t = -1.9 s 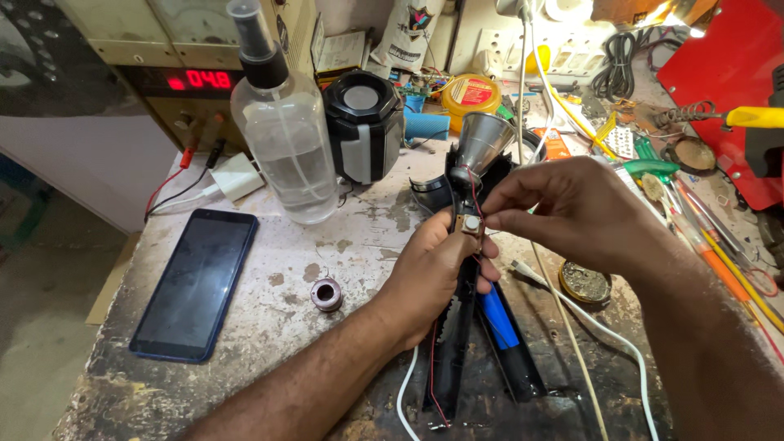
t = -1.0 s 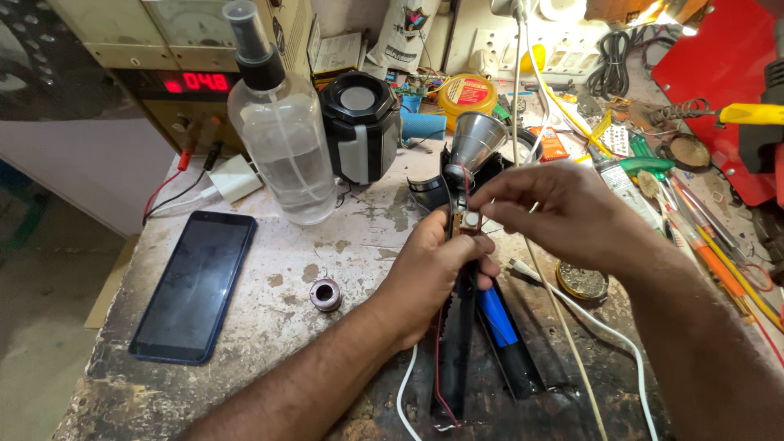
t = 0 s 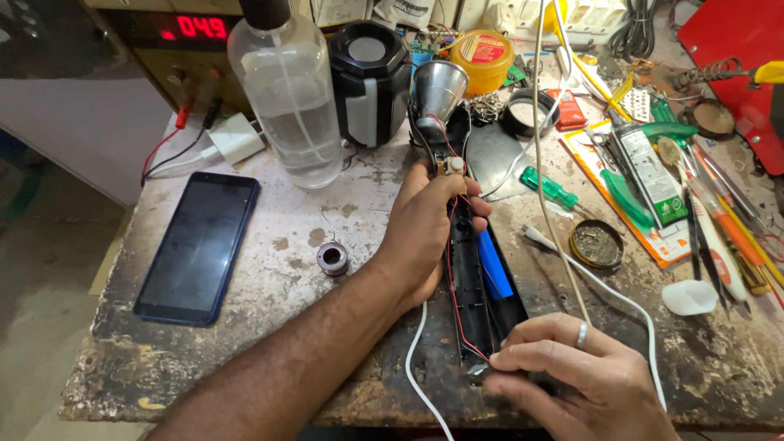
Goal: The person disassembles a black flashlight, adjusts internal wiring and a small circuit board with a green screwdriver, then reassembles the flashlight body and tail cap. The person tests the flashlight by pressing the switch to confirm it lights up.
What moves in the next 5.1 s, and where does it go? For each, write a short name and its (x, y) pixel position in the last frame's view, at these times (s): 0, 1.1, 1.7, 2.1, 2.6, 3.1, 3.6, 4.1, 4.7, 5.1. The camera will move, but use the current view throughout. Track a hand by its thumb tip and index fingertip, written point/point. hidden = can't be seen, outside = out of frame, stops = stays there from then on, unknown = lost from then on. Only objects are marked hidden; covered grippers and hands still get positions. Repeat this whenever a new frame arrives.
black flashlight half with reflector and circuit board: (461, 239) (460, 238) (461, 238) (462, 238) (468, 231) (470, 229) (462, 231) (477, 224) stops
black flashlight half with blue battery: (489, 255) (489, 255) (489, 255) (489, 255) (489, 255) (489, 255) (499, 245) (531, 196) (509, 222) (509, 222)
left hand: (458, 181)/(461, 172) (455, 182)/(454, 169) (456, 182)/(452, 164) (458, 182)/(457, 171) (460, 167)/(465, 160) (458, 165)/(464, 157) (450, 165)/(460, 159) (458, 162)/(471, 155) (462, 171)/(475, 168) (462, 168)/(473, 165)
right hand: (490, 388)/(498, 357) (499, 368)/(509, 350) (495, 370)/(500, 350) (534, 334)/(543, 297) (451, 319)/(493, 256) (508, 286)/(511, 270) (487, 283)/(501, 217) (524, 259)/(537, 212) (491, 290)/(484, 234) (491, 272)/(497, 247)

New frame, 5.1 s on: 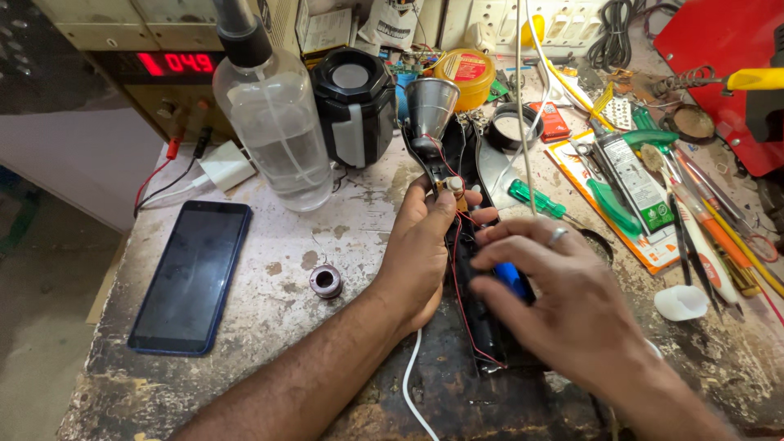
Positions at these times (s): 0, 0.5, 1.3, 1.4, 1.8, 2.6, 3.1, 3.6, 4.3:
black flashlight half with reflector and circuit board: (462, 245) (468, 246) (479, 241) (480, 241) (483, 242) (480, 255) (474, 260) (465, 273) (462, 273)
black flashlight half with blue battery: (492, 239) (499, 238) (500, 279) stops
left hand: (448, 188)/(459, 185) (453, 190)/(465, 184) (468, 189)/(481, 175) (470, 187)/(482, 175) (470, 187)/(484, 177) (477, 202)/(494, 167) (454, 176)/(491, 189) (465, 173)/(459, 157) (455, 172)/(438, 145)
right hand: (480, 289)/(484, 265) (503, 268)/(511, 234) (490, 235)/(493, 203) (492, 237)/(493, 204) (513, 204)/(503, 187) (499, 101)/(466, 99) (487, 112)/(453, 111) (465, 133)/(444, 100) (480, 240)/(474, 200)

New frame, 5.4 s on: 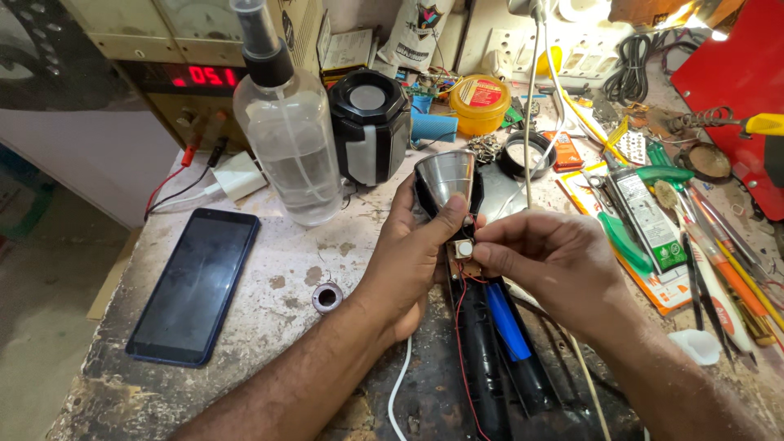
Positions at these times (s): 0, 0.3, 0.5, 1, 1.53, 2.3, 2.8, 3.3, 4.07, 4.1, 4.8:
black flashlight half with reflector and circuit board: (469, 296) (470, 296) (470, 298) (472, 299) (474, 298) (478, 299) (479, 298) (493, 302) stops
left hand: (458, 197)/(442, 171) (455, 192)/(443, 169) (443, 188)/(444, 168) (450, 192)/(442, 167) (451, 191)/(442, 163) (464, 206)/(436, 169) (484, 216)/(449, 177) (492, 224)/(485, 189) (486, 229)/(476, 182) (485, 230)/(476, 183) (482, 245)/(475, 180)
right hand: (486, 255)/(480, 237) (485, 254)/(483, 226) (482, 256)/(470, 217) (484, 268)/(469, 218) (492, 246)/(482, 234) (504, 237)/(482, 240) (497, 241)/(491, 211) (511, 182)/(494, 149) (513, 246)/(518, 140) (512, 246)/(516, 141) (506, 250)/(514, 146)

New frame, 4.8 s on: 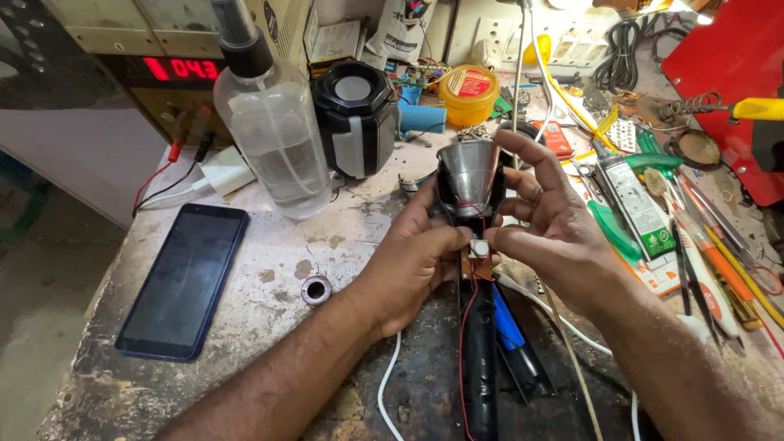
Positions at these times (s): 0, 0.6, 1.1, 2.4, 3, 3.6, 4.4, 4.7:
black flashlight half with reflector and circuit board: (477, 292) (481, 297) (484, 299) (468, 268) stops
left hand: (466, 237)/(459, 172) (474, 240)/(454, 169) (478, 241)/(449, 155) (447, 211)/(409, 145) stops
right hand: (488, 240)/(495, 136) (494, 181)/(482, 140) (516, 180)/(489, 146) (479, 370)/(494, 353) (485, 366)/(479, 324) (469, 359)/(481, 314) (472, 353)/(471, 306) (528, 327)/(526, 293)

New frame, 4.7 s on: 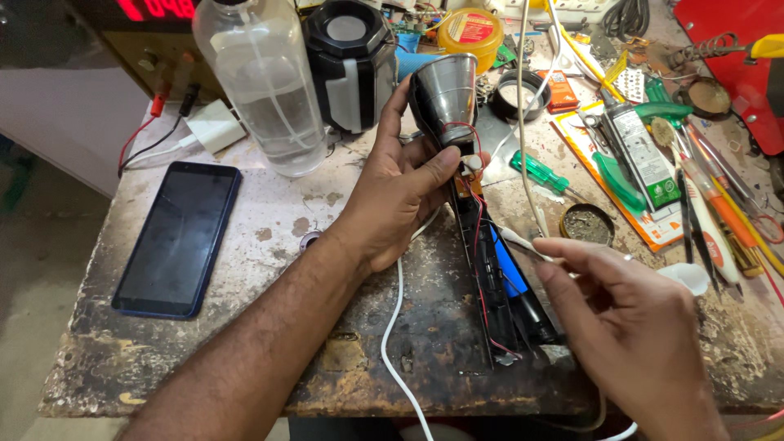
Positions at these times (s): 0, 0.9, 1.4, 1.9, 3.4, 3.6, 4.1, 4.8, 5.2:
black flashlight half with blue battery: (503, 255) (503, 255) (503, 255) (503, 255) (547, 192) (537, 184) (487, 198) (491, 204) (486, 207)
left hand: (454, 157)/(406, 84) (457, 156)/(412, 78) (459, 155)/(411, 77) (460, 157)/(413, 78) (456, 143)/(400, 74) (447, 144)/(389, 81) (452, 143)/(381, 71) stops
right hand: (535, 272)/(534, 239) (474, 245)/(483, 196) (477, 243)/(482, 210) (478, 231)/(482, 217) (544, 266)/(549, 197) (533, 273)/(551, 192) (499, 286)/(522, 205) (522, 268)/(520, 198) (522, 261)/(516, 197)

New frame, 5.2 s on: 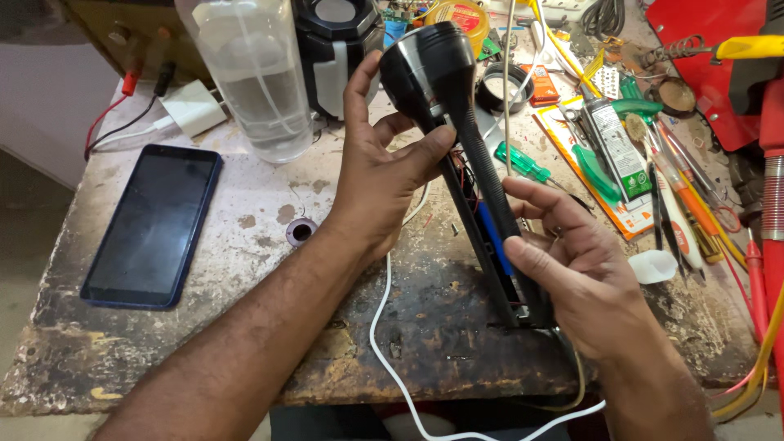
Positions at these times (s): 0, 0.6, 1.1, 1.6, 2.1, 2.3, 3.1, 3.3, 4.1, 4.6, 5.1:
black flashlight half with reflector and circuit board: (461, 198) (457, 201) (460, 202) (459, 203) (459, 202) (461, 202) (462, 205) (461, 205) (465, 198) (461, 188) (448, 170)
black flashlight half with blue battery: (488, 186) (488, 192) (489, 193) (492, 196) (494, 196) (492, 196) (494, 190) (492, 190) (493, 188) (489, 174) (468, 165)
left hand: (452, 137)/(375, 57) (450, 139)/(374, 65) (452, 141)/(374, 70) (451, 142)/(374, 73) (450, 141)/(370, 74) (451, 141)/(372, 74) (453, 141)/(375, 74) (452, 142)/(376, 73) (466, 146)/(390, 48) (465, 131)/(445, 75) (495, 164)/(477, 120)
right hand: (511, 246)/(504, 184) (526, 235)/(502, 187) (523, 236)/(498, 192) (535, 229)/(501, 194) (540, 230)/(507, 194) (533, 234)/(503, 195) (527, 228)/(503, 183) (526, 231)/(506, 184) (511, 266)/(515, 197) (500, 260)/(514, 185) (478, 266)/(499, 191)

